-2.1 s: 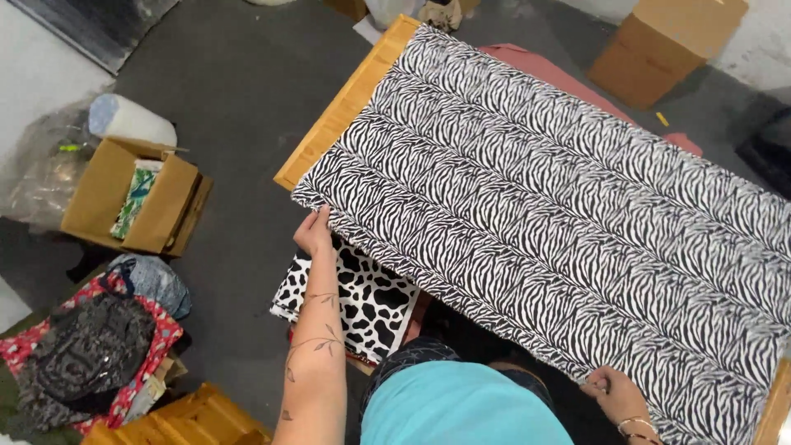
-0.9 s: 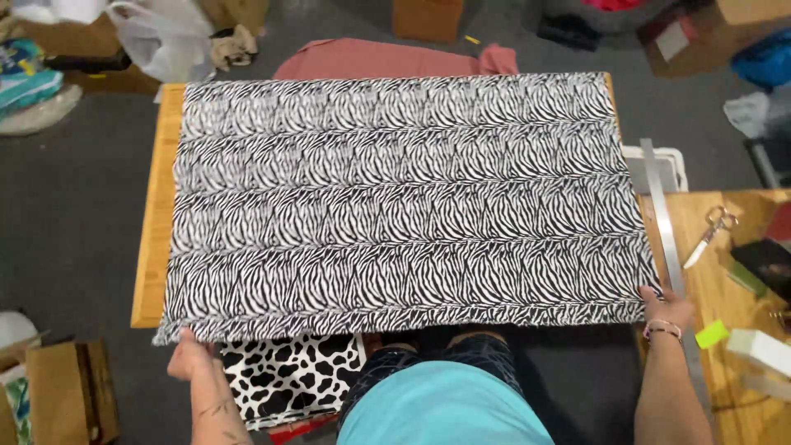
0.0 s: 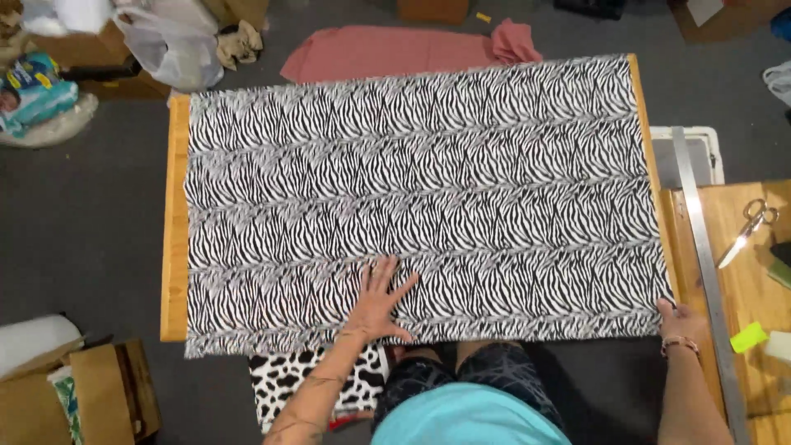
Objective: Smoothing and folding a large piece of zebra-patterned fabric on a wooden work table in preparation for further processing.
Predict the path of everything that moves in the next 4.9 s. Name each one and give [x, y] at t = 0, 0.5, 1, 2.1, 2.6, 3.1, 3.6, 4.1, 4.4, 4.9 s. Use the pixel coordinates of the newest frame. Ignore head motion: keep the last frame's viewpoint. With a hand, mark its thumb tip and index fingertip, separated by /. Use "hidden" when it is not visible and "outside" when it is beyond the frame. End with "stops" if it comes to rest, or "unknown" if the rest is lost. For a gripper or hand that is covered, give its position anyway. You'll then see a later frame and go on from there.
zebra-patterned fabric: [420, 204] [411, 200] [426, 188] [400, 190] [403, 188] [402, 178] [445, 195] stops
left hand: [412, 340]/[416, 273] [391, 305]/[430, 268] [363, 285]/[365, 246] [193, 118]/[190, 118] [183, 120]/[169, 134] [167, 111]/[178, 98] [314, 93]/[289, 81] [463, 109]/[456, 74] [449, 97]/[439, 64] [476, 179]/[466, 147]
right hand: [661, 300]/[678, 310] [520, 317]/[507, 269] [484, 283]/[478, 248] unknown

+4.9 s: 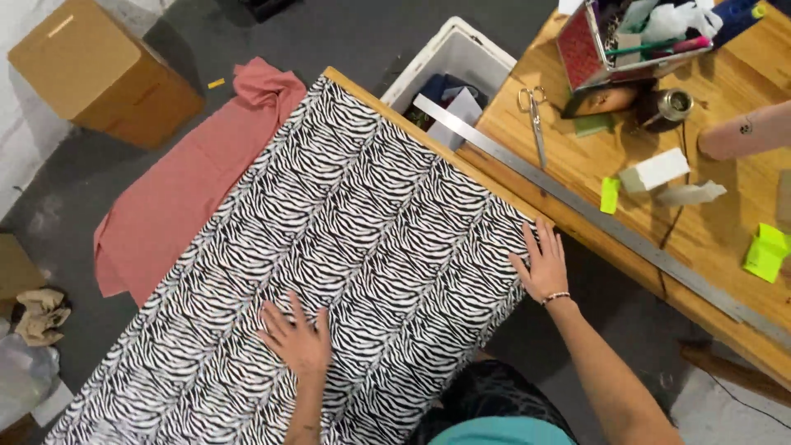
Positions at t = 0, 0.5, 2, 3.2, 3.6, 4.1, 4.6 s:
zebra-patterned fabric: [315, 290] [286, 307] [310, 344] [303, 348] [313, 354] [334, 369] [375, 385]
left hand: [321, 310]/[287, 292] [360, 345]/[318, 332] outside/[394, 427] outside/[388, 428] outside/[405, 442] outside outside
right hand: [513, 256]/[526, 224] [539, 232]/[543, 227] [554, 234]/[554, 234] [516, 255]/[511, 213] [529, 234]/[540, 228] [626, 306]/[619, 305] [696, 344]/[687, 341]

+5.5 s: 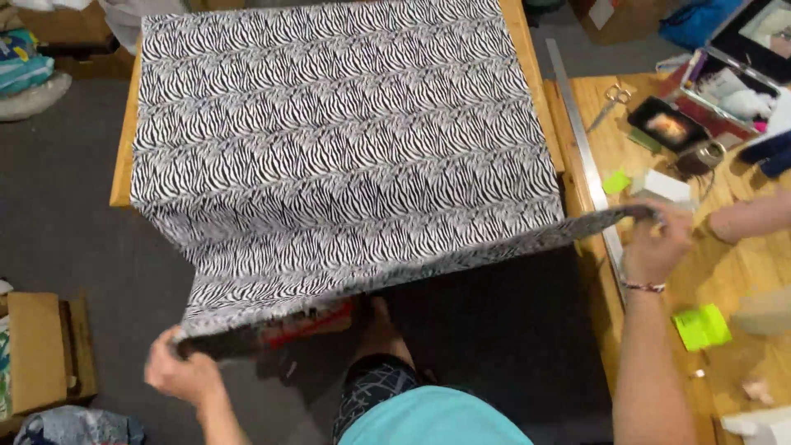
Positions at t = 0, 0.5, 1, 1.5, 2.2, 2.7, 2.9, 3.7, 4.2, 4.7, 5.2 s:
zebra-patterned fabric: [346, 167] [342, 78] [333, 101] [336, 130] [333, 99] [330, 92] [333, 92] [324, 75] [334, 76] [338, 80] [321, 82]
left hand: [183, 344]/[177, 327] [151, 70]/[147, 68] [224, 82]/[219, 89] [265, 86]/[252, 62] [136, 195]/[119, 182] [131, 184]/[137, 174] [148, 191]/[129, 172] [94, 107]/[102, 98] [128, 70]/[133, 86] [100, 130]/[111, 102] [14, 107]/[25, 103]
right hand: [639, 204]/[638, 200] outside/[586, 18] [507, 82]/[515, 87] [501, 86]/[515, 80] [525, 161]/[542, 177] [538, 180]/[537, 180] [538, 180]/[540, 183] [539, 176]/[541, 185] [552, 177]/[555, 185] [572, 172]/[575, 181] [594, 151]/[603, 169]

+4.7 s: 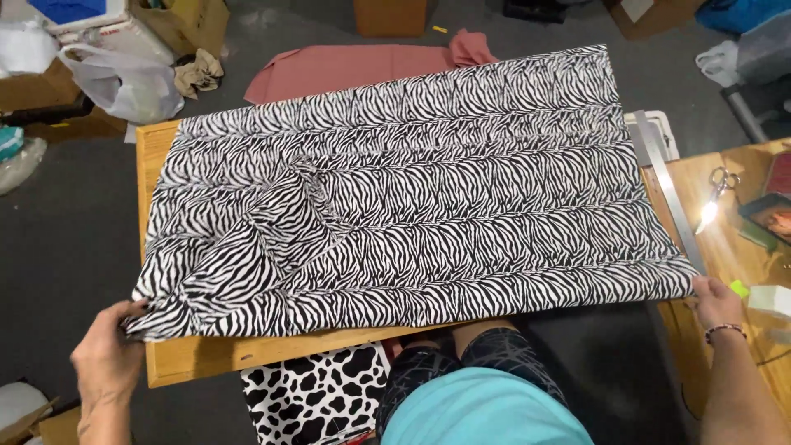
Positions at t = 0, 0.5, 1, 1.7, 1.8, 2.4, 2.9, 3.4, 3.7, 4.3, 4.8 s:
zebra-patterned fabric: [408, 204] [387, 211] [383, 212] [396, 224] [401, 222] [382, 217] [342, 226] [308, 217] [305, 215] [304, 221] [297, 222]
left hand: [128, 342]/[135, 305] [10, 343]/[20, 324] [14, 335]/[40, 354] [119, 386]/[140, 420] [136, 378]/[163, 413] [271, 266]/[236, 256] [227, 235]/[211, 239] [210, 244]/[206, 250] [197, 244]/[208, 252] [175, 251]/[166, 258] [180, 243]/[173, 243]
right hand: [697, 278]/[695, 281] [715, 241]/[722, 258] [721, 230]/[729, 231] [666, 274]/[682, 289] [674, 281]/[685, 295] [357, 221]/[348, 208] [214, 223]/[208, 199] [227, 218]/[221, 230] [229, 218]/[221, 230] [194, 222]/[194, 213] [189, 219]/[182, 213]

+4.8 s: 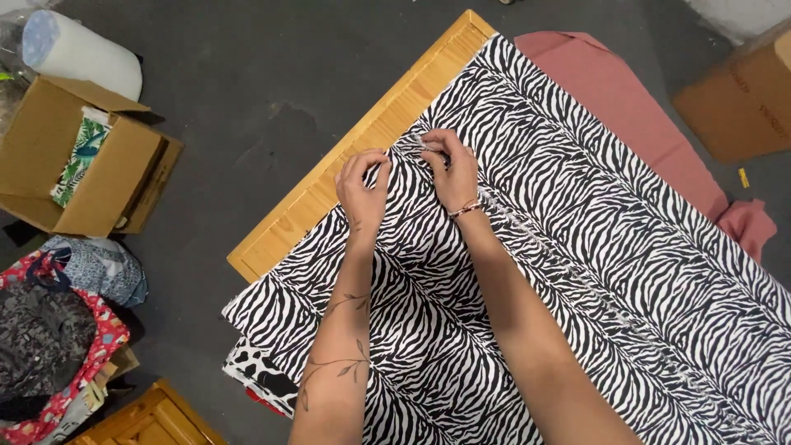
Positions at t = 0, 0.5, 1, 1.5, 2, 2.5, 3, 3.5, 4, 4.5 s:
zebra-patterned fabric: [513, 278] [515, 277] [511, 282] [528, 300] [571, 328] [580, 337] [617, 382] [587, 355] [610, 381] [578, 360]
left hand: [390, 163]/[388, 158] [393, 172]/[396, 158] [394, 167]/[397, 162] [401, 179]/[394, 163] [407, 171]/[398, 159] [406, 167]/[398, 164] [388, 167]/[381, 162] [360, 142]/[341, 146] [363, 149]/[348, 146] [377, 163]/[361, 155]
right hand: [421, 148]/[424, 136] [414, 158]/[409, 140] [417, 149]/[419, 139] [455, 210]/[459, 196] [551, 272]/[565, 264] [589, 282]/[603, 283] [556, 367]/[598, 341] outside outside [512, 285]/[526, 261]

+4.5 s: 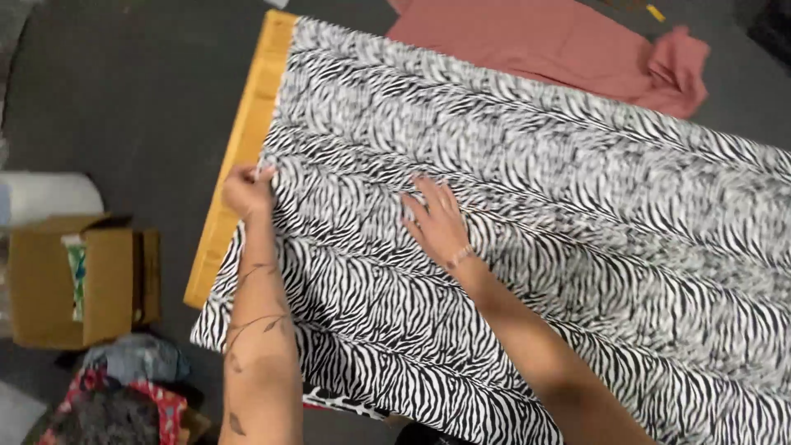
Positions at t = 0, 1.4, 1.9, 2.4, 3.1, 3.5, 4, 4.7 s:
zebra-patterned fabric: [494, 253] [512, 261] [542, 276] [524, 281] [712, 256] outside outside [515, 334]
left hand: [274, 168]/[257, 168] [304, 178]/[312, 166] [303, 167]/[299, 155] [299, 190]/[292, 184] outside [62, 319]/[100, 288] outside/[191, 427] [239, 384]/[245, 377]
right hand: [403, 218]/[401, 194] [424, 200]/[427, 179] [609, 251]/[615, 224] [748, 301]/[745, 290] outside outside outside outside

